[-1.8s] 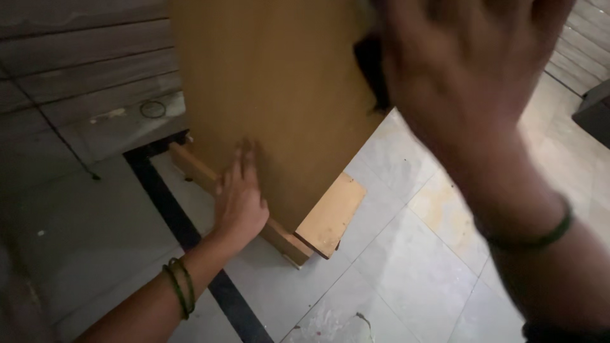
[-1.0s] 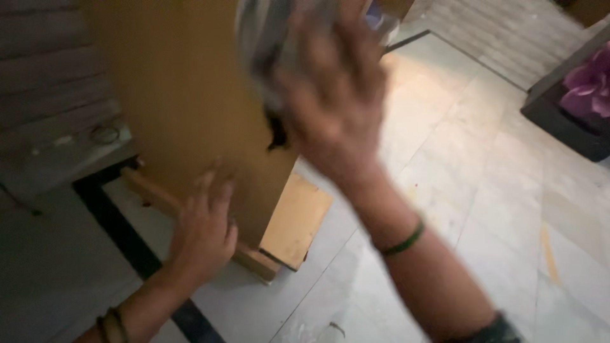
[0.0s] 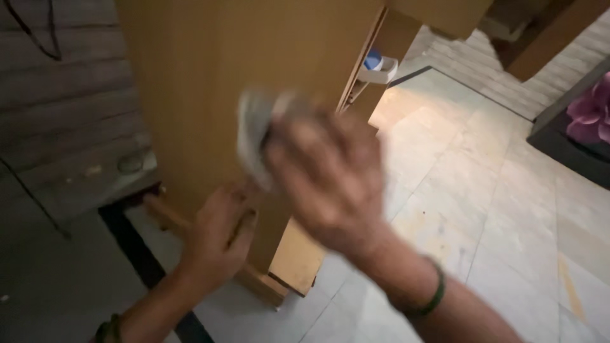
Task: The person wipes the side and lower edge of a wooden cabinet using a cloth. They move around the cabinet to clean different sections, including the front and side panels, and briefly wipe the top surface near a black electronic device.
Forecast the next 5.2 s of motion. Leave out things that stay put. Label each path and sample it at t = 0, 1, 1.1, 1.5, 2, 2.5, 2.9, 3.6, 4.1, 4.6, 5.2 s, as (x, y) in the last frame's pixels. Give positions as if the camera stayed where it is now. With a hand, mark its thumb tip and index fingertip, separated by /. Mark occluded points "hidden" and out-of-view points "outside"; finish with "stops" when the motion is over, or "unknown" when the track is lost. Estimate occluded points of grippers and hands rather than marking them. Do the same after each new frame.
grey and black checked cloth: (276, 133) (326, 21) (237, 29) (208, 135) (199, 35) (169, 201) (208, 242) (342, 294) (326, 283) (320, 208) (342, 239)
left hand: (249, 217)/(251, 180) (204, 213)/(175, 165) (193, 214)/(161, 171) (189, 218)/(153, 173) (187, 228)/(151, 179) (158, 282)/(145, 238) (169, 293)/(164, 245) (275, 303)/(286, 297) (298, 302)/(286, 277) (288, 269)/(280, 245) (328, 253)/(308, 236)
right hand: (283, 161)/(278, 142) outside (185, 56)/(164, 11) (164, 159)/(148, 137) (123, 35)/outside (152, 219)/(145, 200) (201, 259)/(194, 238) (342, 287)/(333, 278) (327, 288)/(317, 280) (330, 191)/(332, 169) (354, 224)/(343, 207)

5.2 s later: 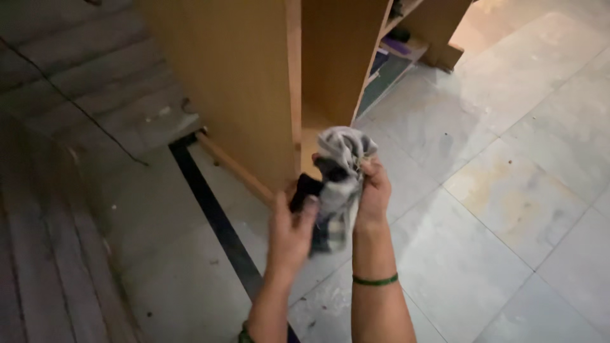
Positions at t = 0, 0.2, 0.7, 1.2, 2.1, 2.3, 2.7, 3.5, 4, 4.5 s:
grey and black checked cloth: (335, 186) (344, 197) (381, 162) (313, 122) (319, 185) (316, 214) (311, 222) (228, 185) (282, 157) (259, 193)
left hand: (311, 199)/(297, 180) (312, 207)/(305, 195) (393, 180)/(369, 168) (252, 110)/(269, 18) (316, 166)/(334, 134) (322, 201)/(329, 173) (313, 185)/(316, 168) (209, 148)/(212, 150) (222, 183)/(224, 180) (245, 222)/(251, 214)
right hand: (355, 170)/(345, 151) (372, 169)/(376, 169) (373, 167)/(385, 140) (313, 126)/(315, 110) (321, 190)/(321, 152) (306, 218)/(316, 192) (305, 209)/(304, 195) (226, 192)/(224, 185) (287, 160)/(291, 141) (261, 210)/(261, 187)

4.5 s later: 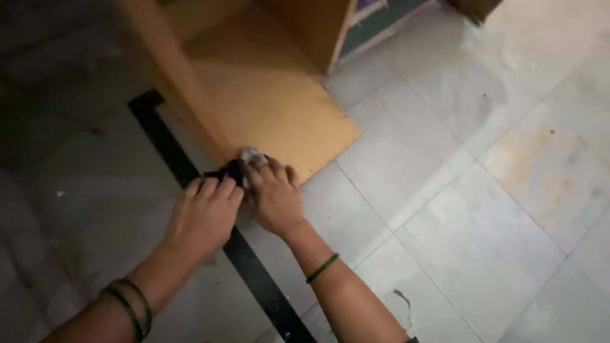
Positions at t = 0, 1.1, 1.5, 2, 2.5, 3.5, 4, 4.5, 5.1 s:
grey and black checked cloth: (244, 170) (303, 163) (291, 177) outside (215, 140) (252, 182) (305, 154) (265, 122) (261, 93)
left hand: (227, 209)/(234, 197) (269, 213)/(276, 193) (228, 171)/(216, 164) (89, 75)/(82, 17) (87, 46)/outside (250, 221)/(250, 186) (261, 222)/(266, 192) (257, 208)/(256, 182) (277, 237)/(263, 202)
right hand: (246, 191)/(247, 162) (317, 185)/(309, 161) (292, 192)/(286, 172) outside (224, 149)/(227, 126) (263, 207)/(251, 189) (315, 158)/(328, 132) (279, 137)/(268, 116) (245, 116)/(262, 88)

